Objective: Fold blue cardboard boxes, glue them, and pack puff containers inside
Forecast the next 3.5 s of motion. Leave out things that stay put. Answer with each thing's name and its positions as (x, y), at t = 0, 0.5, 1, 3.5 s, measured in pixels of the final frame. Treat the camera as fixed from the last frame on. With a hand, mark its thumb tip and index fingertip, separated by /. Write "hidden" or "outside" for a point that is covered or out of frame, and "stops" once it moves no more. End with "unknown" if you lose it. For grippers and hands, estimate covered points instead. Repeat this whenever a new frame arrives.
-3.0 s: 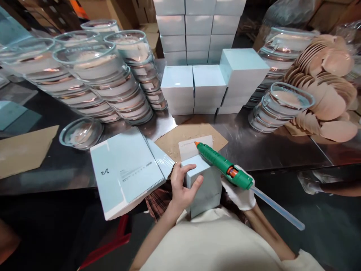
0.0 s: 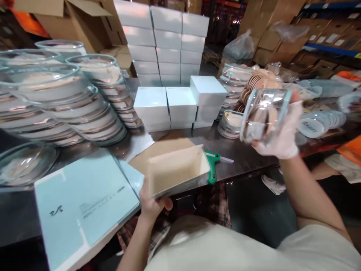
light blue cardboard box: (177, 172) hidden hidden (175, 193)

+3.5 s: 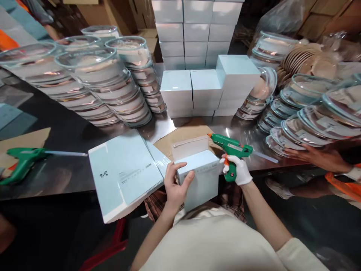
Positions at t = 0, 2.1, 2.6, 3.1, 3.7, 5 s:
light blue cardboard box: (199, 179) (201, 69) stops
light blue cardboard box: (124, 173) (124, 173) (124, 173) (124, 173) (186, 180) (199, 177)
left hand: (191, 172)/(186, 167) (133, 195)/(88, 191) (93, 182)/(63, 188) (85, 180)/(73, 178) (171, 190)/(165, 183) (187, 197)/(183, 183)
right hand: (227, 154)/(223, 161) (214, 62)/(212, 72) (207, 79)/(214, 70) (199, 90)/(201, 70) (200, 161)/(196, 150) (220, 178)/(212, 167)

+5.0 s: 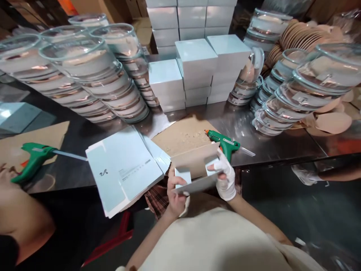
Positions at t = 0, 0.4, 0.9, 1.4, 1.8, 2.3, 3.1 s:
green hot glue gun: (226, 143) (225, 146) (241, 135) (231, 151) (207, 164) (215, 155) (228, 140)
light blue cardboard box: (196, 172) (190, 179) (191, 179) (196, 174) (197, 178) (193, 174) (192, 182)
left hand: (185, 191)/(181, 177) (185, 184)/(180, 176) (184, 166)/(181, 161) (193, 167)/(188, 161) (194, 167)/(189, 161) (185, 167)/(182, 162) (179, 172)/(174, 164)
right hand: (218, 172)/(210, 161) (227, 153)/(232, 156) (230, 150)/(230, 154) (221, 170)/(213, 165) (207, 172)/(211, 173) unknown

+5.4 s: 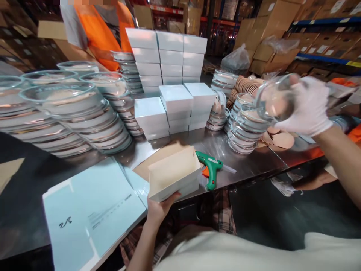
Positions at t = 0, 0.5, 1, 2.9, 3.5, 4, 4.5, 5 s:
green hot glue gun: (211, 165) (211, 165) (211, 165) (215, 179) (206, 164) stops
light blue cardboard box: (174, 173) (180, 178) (186, 184) (184, 199) (184, 199) (180, 206) (170, 178) (143, 93)
clear round puff container: hidden (193, 168) (181, 188) hidden hidden hidden hidden hidden

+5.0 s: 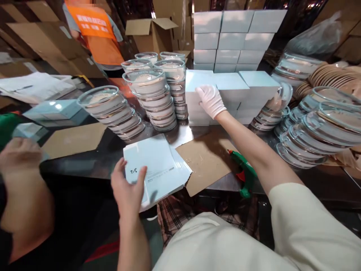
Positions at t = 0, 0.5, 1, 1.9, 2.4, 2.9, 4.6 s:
green hot glue gun: (244, 167) (244, 167) (244, 167) (244, 167) (244, 167) (244, 167) (252, 179)
light blue cardboard box: (152, 167) (152, 169) (145, 171) (208, 208) (201, 200) (218, 194) (218, 196)
left hand: (145, 166)/(123, 158) (141, 167)/(135, 170) (132, 169)/(123, 168) (214, 237)/(210, 189) (196, 208)/(193, 190) (206, 205)/(199, 183) (212, 183)/(208, 178)
right hand: (200, 100)/(197, 87) (197, 100)/(197, 88) (201, 110)/(201, 92) (231, 204)/(216, 206) (258, 207)/(243, 182) (237, 187)/(235, 175) (245, 189)/(251, 193)

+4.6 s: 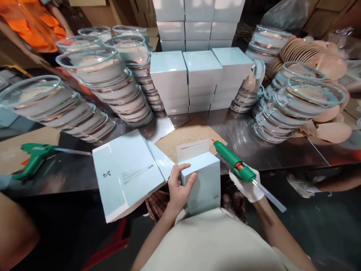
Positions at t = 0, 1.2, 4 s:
green hot glue gun: (232, 160) (226, 144) (226, 144)
light blue cardboard box: (201, 183) (198, 181) (205, 162)
clear round puff container: (315, 95) (315, 95) (204, 166)
left hand: (193, 172)/(189, 167) (170, 173)/(172, 171) (192, 195)/(188, 170)
right hand: (226, 171)/(233, 173) (217, 175)/(212, 160) (251, 174)/(235, 141)

